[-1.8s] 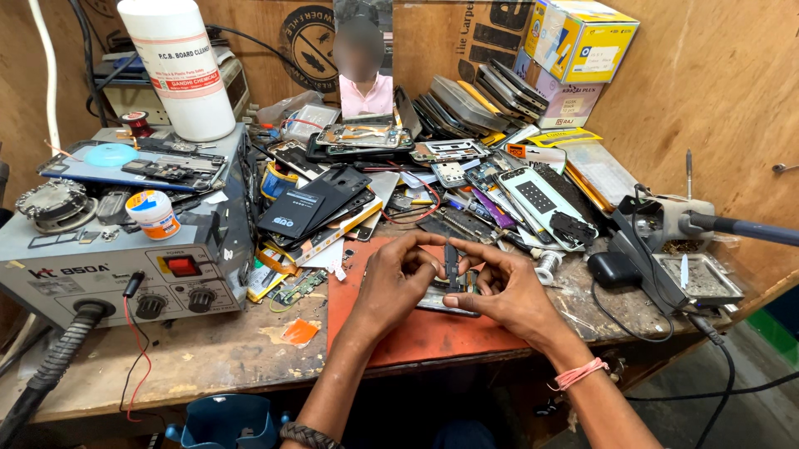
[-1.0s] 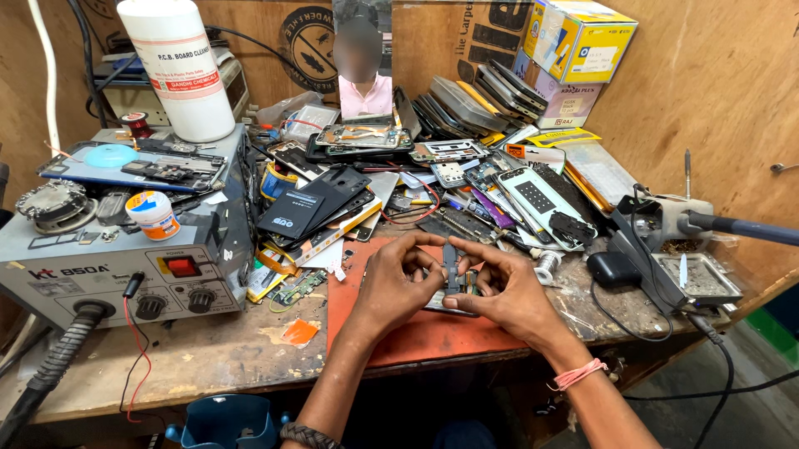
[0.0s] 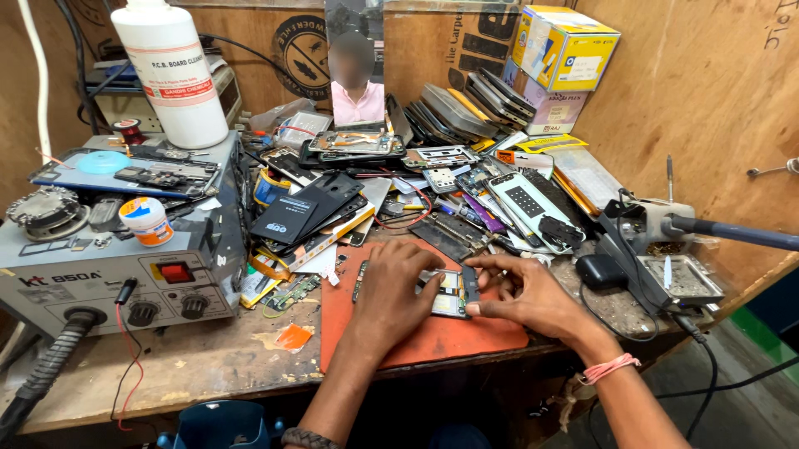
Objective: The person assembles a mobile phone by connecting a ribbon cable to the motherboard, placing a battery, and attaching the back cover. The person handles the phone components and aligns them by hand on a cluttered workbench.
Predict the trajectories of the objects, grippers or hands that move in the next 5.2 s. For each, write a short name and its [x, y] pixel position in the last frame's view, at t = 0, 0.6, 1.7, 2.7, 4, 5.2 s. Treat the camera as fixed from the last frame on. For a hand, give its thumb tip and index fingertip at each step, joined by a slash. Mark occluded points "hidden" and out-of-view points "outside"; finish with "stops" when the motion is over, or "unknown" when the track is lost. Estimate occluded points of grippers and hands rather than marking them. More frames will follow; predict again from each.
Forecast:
left hand: [441, 278]/[439, 269] [448, 266]/[443, 262] [446, 275]/[445, 269] [448, 274]/[447, 268] [447, 287]/[450, 281] [450, 280]/[448, 274]
right hand: [473, 316]/[467, 269] [473, 312]/[467, 264] [468, 321]/[464, 275] [469, 318]/[461, 277] [469, 318]/[463, 276] [467, 299]/[460, 273]

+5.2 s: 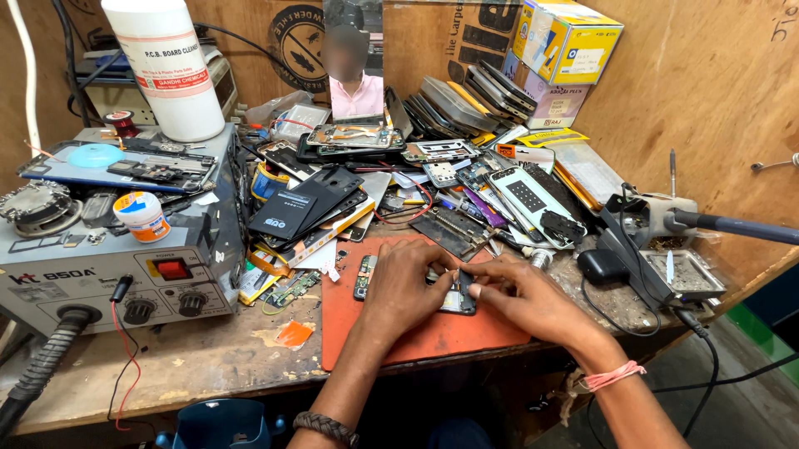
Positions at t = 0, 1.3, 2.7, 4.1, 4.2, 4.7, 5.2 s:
right hand: [470, 295]/[462, 269] [470, 296]/[465, 268] [471, 296]/[467, 273] [470, 302]/[464, 287] stops

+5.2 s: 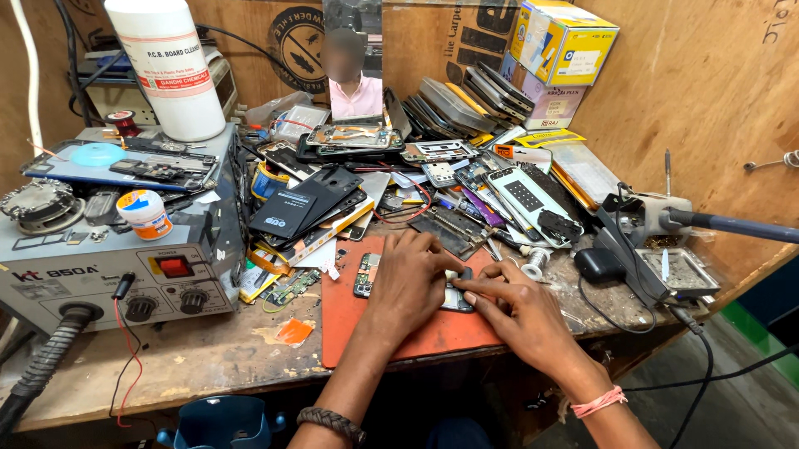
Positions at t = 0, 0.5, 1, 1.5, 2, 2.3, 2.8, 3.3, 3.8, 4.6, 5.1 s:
opened smartphone with ribbon cable: [413, 282] [416, 282] [414, 282] [415, 282] [413, 282] [414, 281] [409, 273] [407, 271] [408, 272] [408, 272] [425, 260]
small black phone speaker module: [466, 288] [468, 289] [466, 288] [467, 288] [465, 287] [467, 284] [464, 265] [461, 265] [463, 267] [464, 266] [479, 263]
left hand: [438, 274]/[460, 270] [440, 269]/[456, 264] [439, 272]/[459, 265] [437, 271]/[457, 265] [452, 314]/[457, 249] [450, 316]/[460, 235] [454, 265]/[448, 233] [454, 256]/[451, 233] [458, 255]/[454, 237] [458, 254]/[454, 245] [393, 228]/[396, 212]
right hand: [472, 302]/[459, 282] [473, 301]/[463, 283] [472, 300]/[461, 283] [472, 288]/[477, 264] [470, 290]/[469, 268] [475, 289]/[474, 261] [462, 270]/[475, 227] [463, 273]/[456, 249] [457, 274]/[455, 254] [459, 273]/[458, 254] [469, 260]/[467, 243]

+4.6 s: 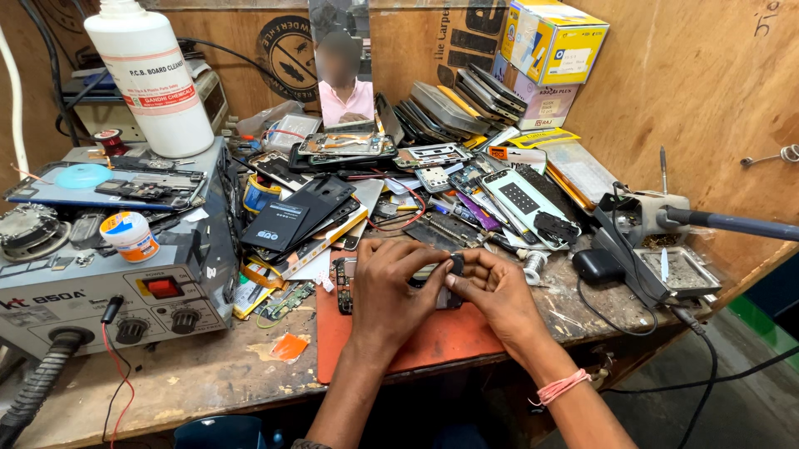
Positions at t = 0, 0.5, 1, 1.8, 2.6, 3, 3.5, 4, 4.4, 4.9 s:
opened smartphone with ribbon cable: [399, 283] [415, 271] stops
small black phone speaker module: [456, 276] [471, 271] [471, 270] [470, 270] stops
left hand: [448, 264]/[444, 256] [382, 240]/[384, 223] [399, 249]/[396, 236] [409, 247]/[404, 238] [429, 266]/[447, 244] [432, 267]/[462, 246] [435, 266]/[455, 244] [431, 267]/[457, 248] [433, 265]/[455, 247] [404, 245]/[398, 226]
right hand: [452, 282]/[450, 263] [461, 269]/[458, 252] [461, 266]/[460, 249] [460, 268]/[459, 248] [460, 271]/[457, 249] [460, 271]/[457, 251] [458, 274]/[456, 252] [459, 272]/[455, 254] [463, 265]/[456, 253] [463, 263]/[456, 252]

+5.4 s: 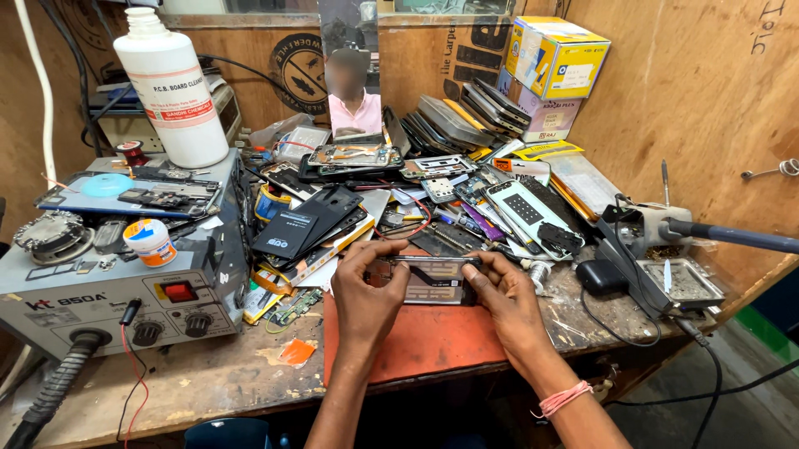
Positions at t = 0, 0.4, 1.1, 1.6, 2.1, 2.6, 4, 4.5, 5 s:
left hand: [401, 263]/[403, 242] [396, 262]/[407, 247] [417, 262]/[408, 253] [434, 268]/[411, 263] [437, 269]/[413, 259] [435, 271]/[441, 259] [425, 267]/[453, 252] [416, 278]/[448, 256] [454, 319]/[457, 246]
right hand: [468, 270]/[460, 260] [466, 271]/[459, 264] [468, 273]/[461, 262] [472, 271]/[459, 268] [467, 274]/[455, 267] [462, 273]/[451, 263] [465, 280]/[450, 261] stops

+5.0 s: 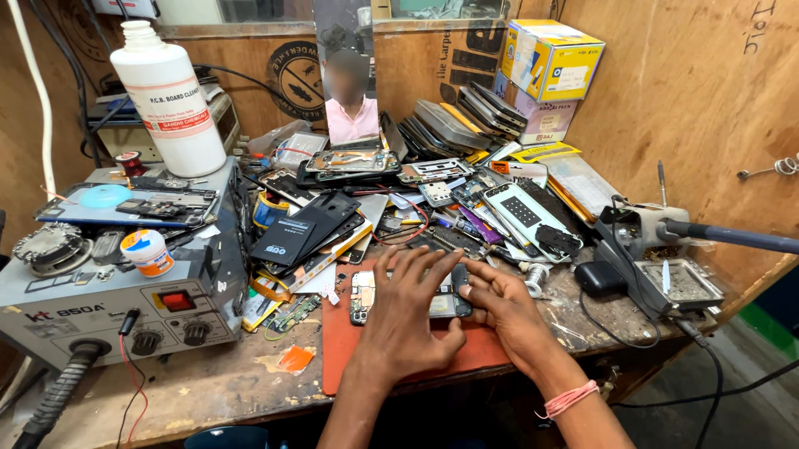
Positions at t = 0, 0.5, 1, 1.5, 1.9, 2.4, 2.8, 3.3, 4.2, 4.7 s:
left hand: [453, 323]/[455, 249] [455, 325]/[447, 242] [460, 324]/[449, 242] [505, 349]/[498, 329] [495, 357]/[489, 335] [423, 318]/[429, 289] [322, 280]/[341, 252] [367, 289]/[372, 267] [310, 259]/[319, 247] [285, 280]/[304, 268]

